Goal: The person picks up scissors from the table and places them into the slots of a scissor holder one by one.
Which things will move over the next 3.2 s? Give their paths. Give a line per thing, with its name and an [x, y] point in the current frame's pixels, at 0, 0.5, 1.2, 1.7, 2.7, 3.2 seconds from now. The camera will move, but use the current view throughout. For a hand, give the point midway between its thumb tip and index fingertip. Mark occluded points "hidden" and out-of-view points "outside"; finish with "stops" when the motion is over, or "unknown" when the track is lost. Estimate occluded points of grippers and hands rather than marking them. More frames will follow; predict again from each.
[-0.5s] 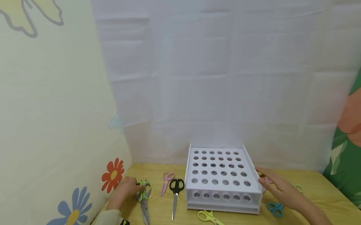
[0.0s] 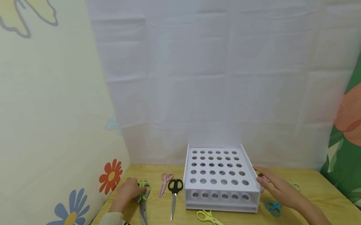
green and gray kitchen scissors: [142, 200] [141, 198] [140, 196] [138, 192] [144, 187] [150, 177]
left hand: [136, 189] [136, 190] [137, 177] [141, 175] [147, 169] [148, 161]

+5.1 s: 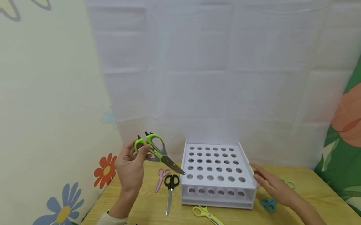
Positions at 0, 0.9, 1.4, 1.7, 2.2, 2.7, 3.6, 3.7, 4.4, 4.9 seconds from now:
green and gray kitchen scissors: hidden [167, 159] [175, 159] [181, 160] [185, 163] [188, 169] stops

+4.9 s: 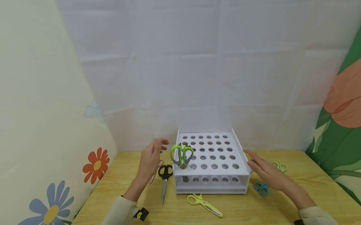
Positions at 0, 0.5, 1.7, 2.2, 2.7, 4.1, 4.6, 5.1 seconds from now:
small pink scissors: [155, 172] [155, 172] [155, 172] [156, 169] [153, 168] [150, 166] stops
left hand: [158, 141] [154, 142] [151, 157] [150, 161] [147, 163] [146, 162] [148, 162] [148, 159]

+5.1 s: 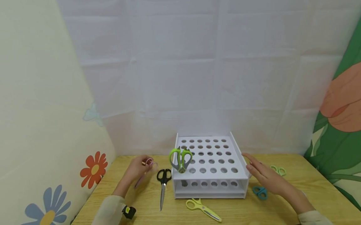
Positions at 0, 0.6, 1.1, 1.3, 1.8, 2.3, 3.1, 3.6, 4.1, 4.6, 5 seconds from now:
small pink scissors: [147, 169] [151, 167] [155, 160] [156, 156] [157, 147] [157, 143] [167, 148] [170, 149] [177, 154] [176, 158] [176, 160]
left hand: [146, 163] [148, 160] [152, 155] [152, 150] [150, 142] [148, 139] [158, 146] [161, 146] [168, 148] [171, 154] [171, 154]

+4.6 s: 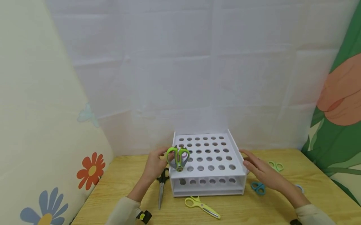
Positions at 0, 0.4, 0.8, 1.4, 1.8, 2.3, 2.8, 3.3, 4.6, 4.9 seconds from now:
black-handled scissors: [161, 184] [161, 184] [161, 184] [161, 184] [161, 184] [161, 184] [162, 183] [161, 183] [157, 179] [157, 176]
left hand: [168, 152] [169, 153] [167, 149] [162, 149] [160, 155] [158, 168] [158, 173] [159, 174] [160, 167] [159, 163]

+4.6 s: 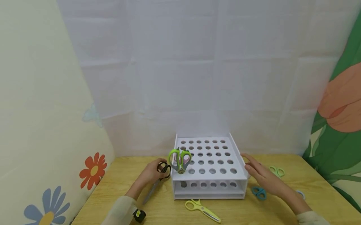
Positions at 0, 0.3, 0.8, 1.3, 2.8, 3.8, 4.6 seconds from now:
black-handled scissors: [157, 181] [158, 178] [157, 172] [152, 165] [168, 164] [182, 159] [195, 156]
left hand: [161, 168] [160, 165] [158, 159] [153, 151] [159, 150] [171, 153] [184, 148]

